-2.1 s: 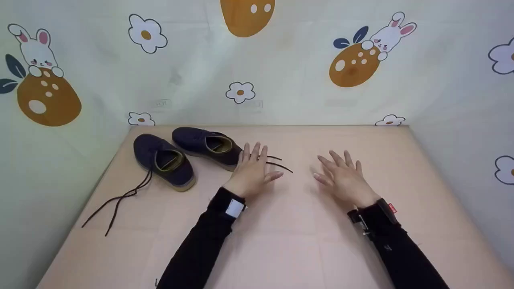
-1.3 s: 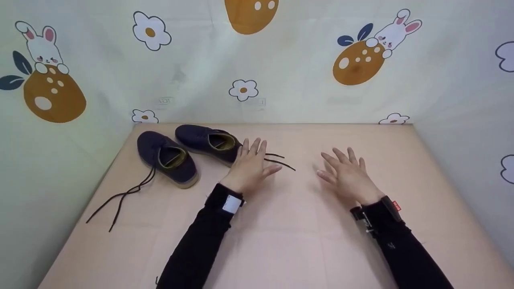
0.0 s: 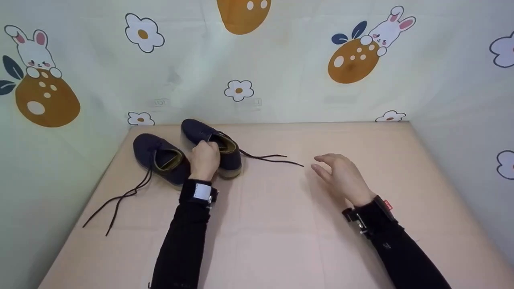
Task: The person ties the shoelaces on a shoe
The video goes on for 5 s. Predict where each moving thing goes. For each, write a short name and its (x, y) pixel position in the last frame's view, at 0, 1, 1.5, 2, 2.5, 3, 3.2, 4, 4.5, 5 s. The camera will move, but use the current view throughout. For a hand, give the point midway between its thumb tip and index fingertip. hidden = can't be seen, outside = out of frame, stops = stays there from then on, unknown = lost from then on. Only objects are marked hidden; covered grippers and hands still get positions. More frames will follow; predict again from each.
navy shoe with yellow lining: (215, 146) (299, 159) (295, 174) stops
dark shoelace: (257, 157) (321, 170) (315, 178) (312, 174) (315, 160) (302, 158) (303, 158) (321, 162) (292, 151) (295, 157)
left hand: (208, 149) (286, 167) (283, 176) (289, 167) (285, 156) (277, 115) (307, 113) (277, 147) (269, 157) (284, 157)
right hand: (310, 165) (312, 155) (308, 171) (310, 182) (322, 170) (337, 163) (335, 165) (347, 161) (285, 120) (301, 158)

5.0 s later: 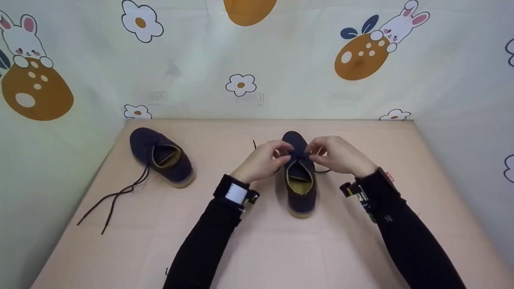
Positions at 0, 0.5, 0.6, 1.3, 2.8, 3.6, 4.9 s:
dark shoelace: (298, 156) (303, 157) (304, 155) (311, 152) (296, 156) stops
left hand: (287, 156) (287, 159) (285, 159) (273, 162) (285, 156) (285, 159) (283, 160)
right hand: (305, 157) (323, 164) (335, 158) (374, 143) (299, 163) (307, 162) (307, 161)

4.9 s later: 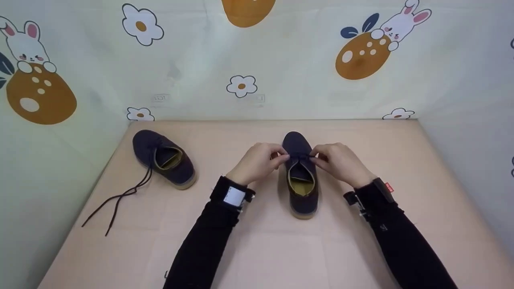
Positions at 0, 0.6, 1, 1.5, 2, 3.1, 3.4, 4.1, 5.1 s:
left hand: (285, 161) (270, 162) (261, 168) (263, 167) (262, 155) (253, 153) (250, 151) (252, 141) (278, 154)
right hand: (308, 162) (328, 163) (332, 169) (331, 165) (331, 165) (332, 167) (334, 166) (333, 167) (338, 165)

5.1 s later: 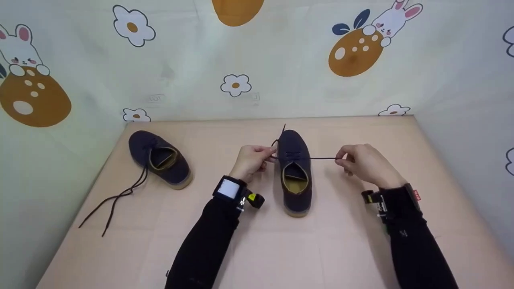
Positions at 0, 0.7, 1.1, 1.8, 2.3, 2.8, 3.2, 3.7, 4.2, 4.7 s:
dark shoelace: (295, 158) (277, 142) (277, 148) (276, 150) (278, 147) (282, 154) (284, 159) (293, 159) stops
left hand: (272, 152) (275, 153) (273, 152) (272, 149) (269, 148) (274, 161) (277, 167) (288, 164) (276, 157) (281, 159)
right hand: (333, 163) (263, 132) (276, 154) (279, 165) (283, 160) (289, 149) stops

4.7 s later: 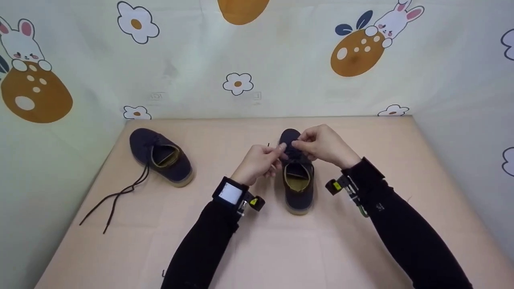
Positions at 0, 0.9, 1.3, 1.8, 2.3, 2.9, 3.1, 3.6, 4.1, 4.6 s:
left hand: (283, 157) (287, 155) (295, 169) (293, 171) (288, 155) stops
right hand: (293, 149) (294, 146) (296, 146) (295, 148) (288, 163) (284, 173) (289, 173) (311, 165) (295, 156) (292, 158)

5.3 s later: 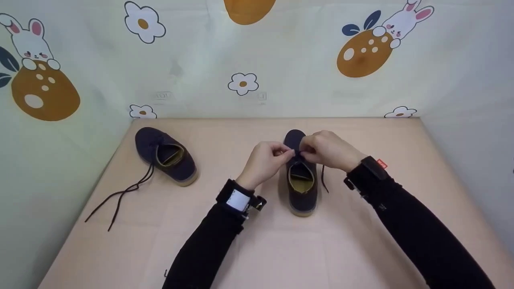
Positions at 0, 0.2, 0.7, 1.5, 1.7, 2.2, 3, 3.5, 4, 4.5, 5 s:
left hand: (291, 156) (296, 157) (290, 155) (291, 159) (292, 158) (290, 158) (284, 157) (273, 158) (278, 155) (266, 155) (273, 160)
right hand: (300, 156) (300, 156) (298, 156) (296, 158) (295, 157) (297, 154) (306, 156) (316, 163) (316, 158) (321, 162) (322, 165)

